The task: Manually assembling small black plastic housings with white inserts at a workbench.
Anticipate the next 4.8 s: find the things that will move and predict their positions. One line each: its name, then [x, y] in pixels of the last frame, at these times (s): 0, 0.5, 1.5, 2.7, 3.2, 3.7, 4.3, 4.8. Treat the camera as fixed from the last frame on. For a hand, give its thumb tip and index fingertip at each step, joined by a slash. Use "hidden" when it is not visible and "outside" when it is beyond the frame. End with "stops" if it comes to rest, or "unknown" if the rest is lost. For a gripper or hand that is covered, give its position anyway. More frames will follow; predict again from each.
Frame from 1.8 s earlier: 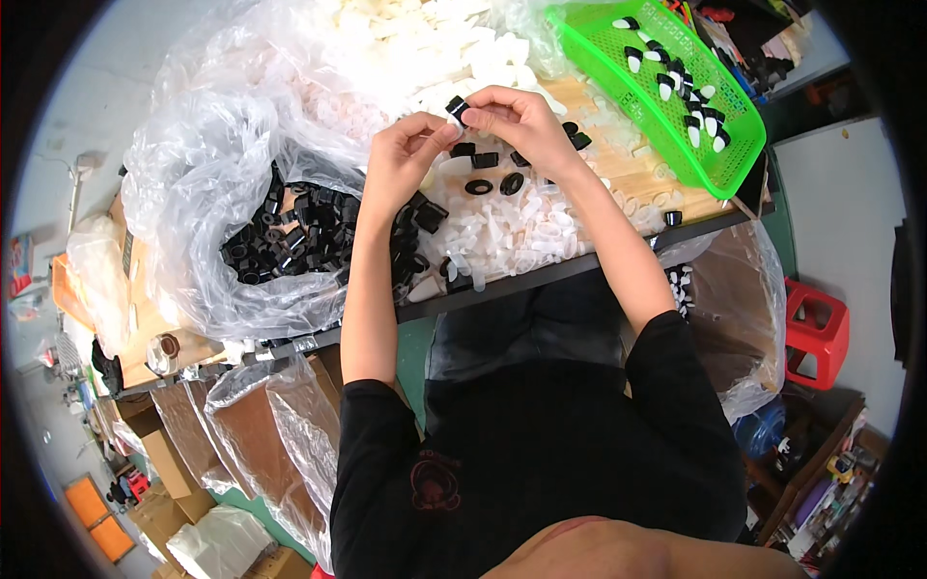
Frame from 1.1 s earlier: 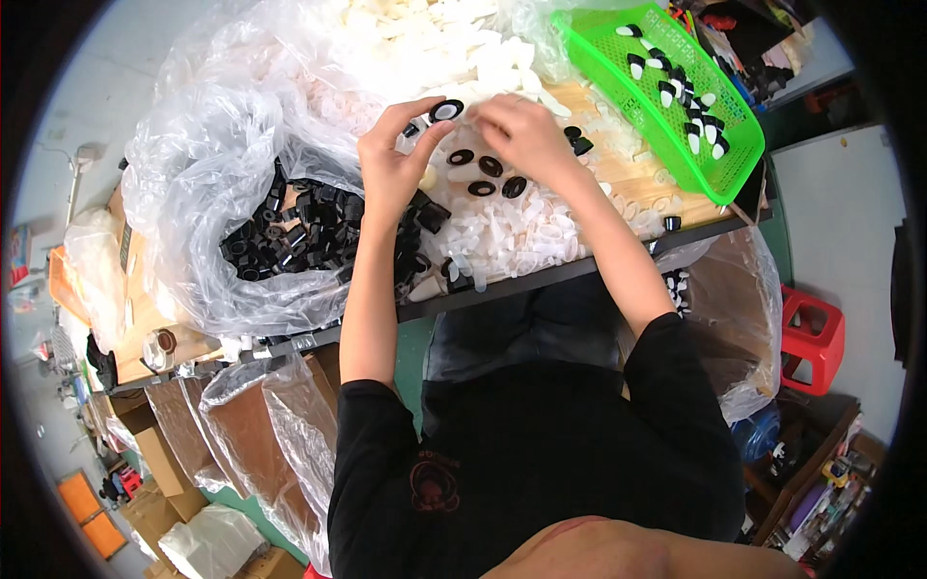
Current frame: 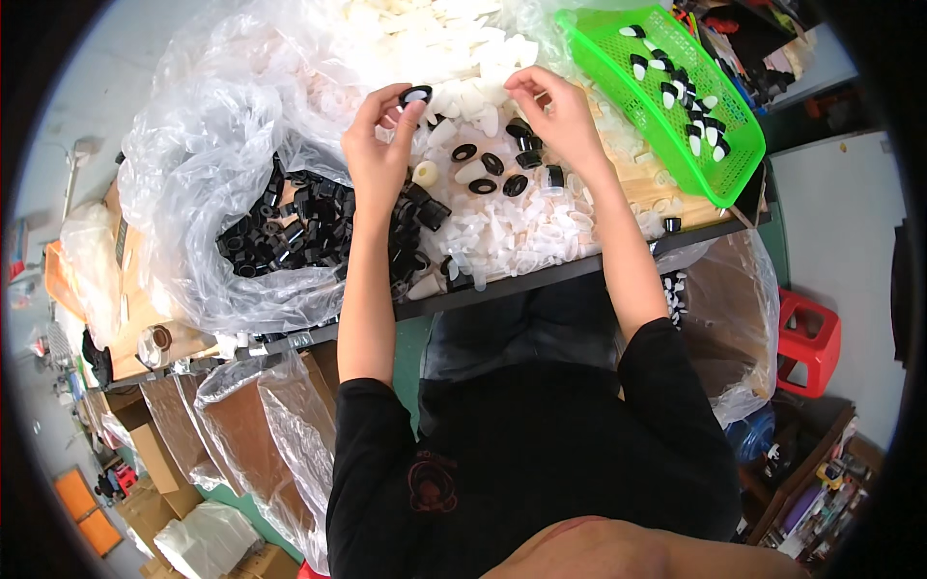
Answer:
black housing with white insert: [416, 96] [391, 93] [471, 122] hidden hidden hidden hidden hidden
black oval plastic housing: hidden hidden hidden [290, 199] [386, 86] [411, 93] [440, 102] [451, 101]
white plastic insert: hidden hidden hidden hidden hidden [447, 105] [458, 103] [468, 103]
left hand: [422, 107]/[406, 90] [394, 100]/[387, 88] [471, 133]/[472, 114] [298, 195]/[290, 188] [374, 91]/[376, 71] [398, 97]/[404, 77] [431, 107]/[439, 87] [430, 108]/[433, 87]
right hand: [515, 93]/[511, 86] [561, 97]/[554, 100] [488, 129]/[487, 125] [681, 95]/[694, 79] [482, 115]/[474, 115] [454, 117]/[448, 101] [453, 112]/[465, 105] [448, 117]/[465, 78]

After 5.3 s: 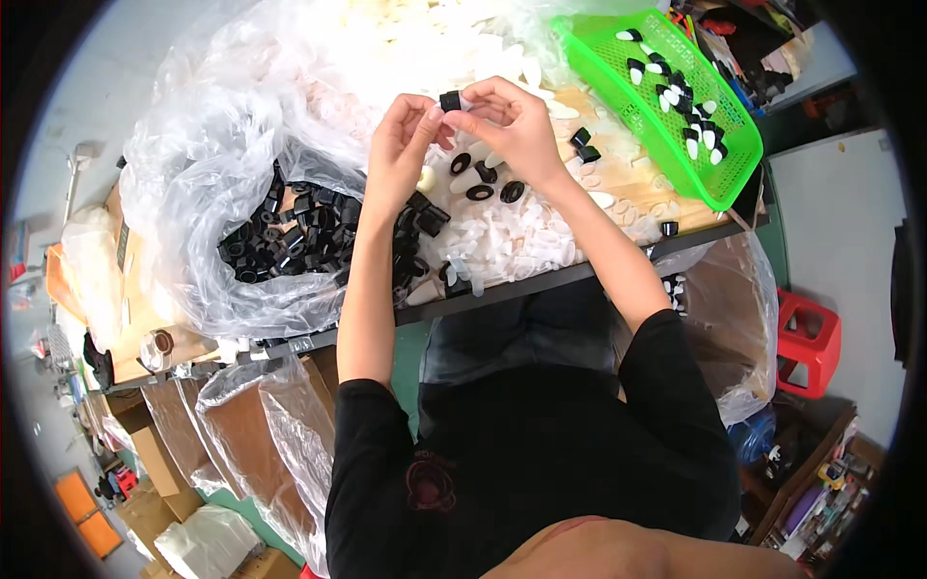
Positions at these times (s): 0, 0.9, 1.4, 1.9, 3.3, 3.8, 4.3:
black oval plastic housing: [450, 101] [455, 98] [449, 111] [455, 112] [452, 120] [441, 125] [455, 124]
white plastic insert: [463, 101] [441, 114] [425, 121] [455, 112] [434, 125] stops
left hand: [434, 111]/[437, 111] [434, 118]/[440, 131] [440, 123]/[443, 132] [443, 124]/[444, 105] [449, 131]/[448, 109] [424, 128]/[441, 111] [449, 134]/[455, 110]
right hand: [453, 121]/[461, 103] [462, 113]/[456, 103] [458, 121]/[450, 115] [457, 125]/[465, 99] [467, 119]/[461, 113] [473, 125]/[470, 116] [469, 128]/[469, 120]

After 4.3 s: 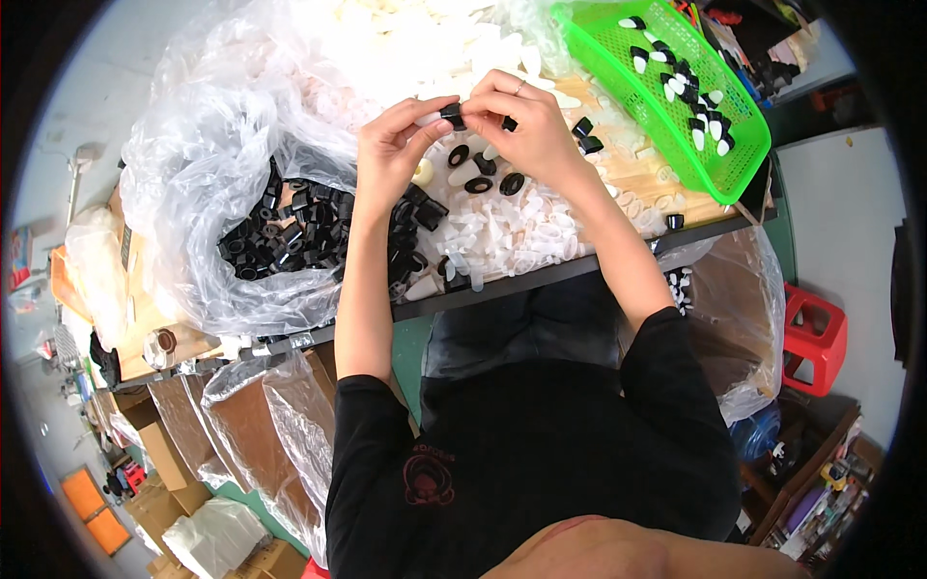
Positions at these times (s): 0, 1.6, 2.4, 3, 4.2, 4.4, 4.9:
black oval plastic housing: [452, 116] [439, 105] [456, 96] [437, 99] [466, 126] stops
left hand: [446, 126]/[452, 101] [434, 120]/[436, 90] [437, 107]/[443, 106] [429, 107]/[437, 88] [467, 143]/[470, 108] [469, 146]/[473, 111] [474, 150]/[472, 113]
right hand: [467, 119]/[466, 111] [450, 127]/[454, 108] [465, 106]/[457, 95] [511, 171]/[503, 163] [490, 134]/[496, 122] [483, 136]/[488, 126] [488, 137]/[485, 129]

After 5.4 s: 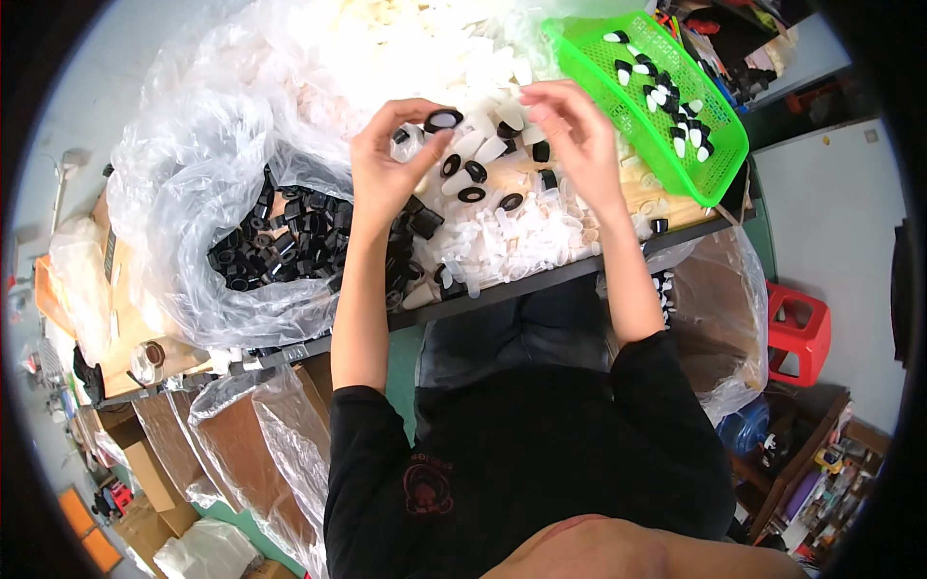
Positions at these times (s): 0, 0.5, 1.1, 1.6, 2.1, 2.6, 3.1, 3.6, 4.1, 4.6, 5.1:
black oval plastic housing: [443, 120] [446, 115] [465, 128] [462, 128] [464, 131] [466, 135] hidden hidden hidden hidden hidden
white plastic insert: [442, 120] [446, 115] [465, 128] hidden hidden hidden hidden hidden hidden hidden hidden
small translucent plastic plug: hidden hidden [526, 133] [466, 127] [464, 134] [462, 142] hidden hidden hidden hidden hidden
black oval plastic housing: hidden hidden hidden hidden hidden hidden hidden hidden hidden [339, 221] [429, 197]
left hand: [450, 135]/[439, 110] [450, 129]/[443, 105] [463, 145]/[460, 118] [462, 139]/[463, 115] [463, 123]/[467, 112] [466, 143]/[469, 124] [489, 208]/[487, 180] [477, 258]/[478, 246] [298, 242]/[292, 242] [334, 227]/[330, 200] [422, 201]/[425, 177]
right hand: [536, 114]/[524, 106] [552, 192]/[537, 178] [524, 146]/[524, 136] [490, 143]/[477, 130] [475, 129]/[475, 116] [480, 151]/[478, 131] [500, 196]/[493, 186] [493, 253]/[492, 237] [670, 153]/[689, 130] [506, 143]/[511, 132] [490, 139]/[492, 123]

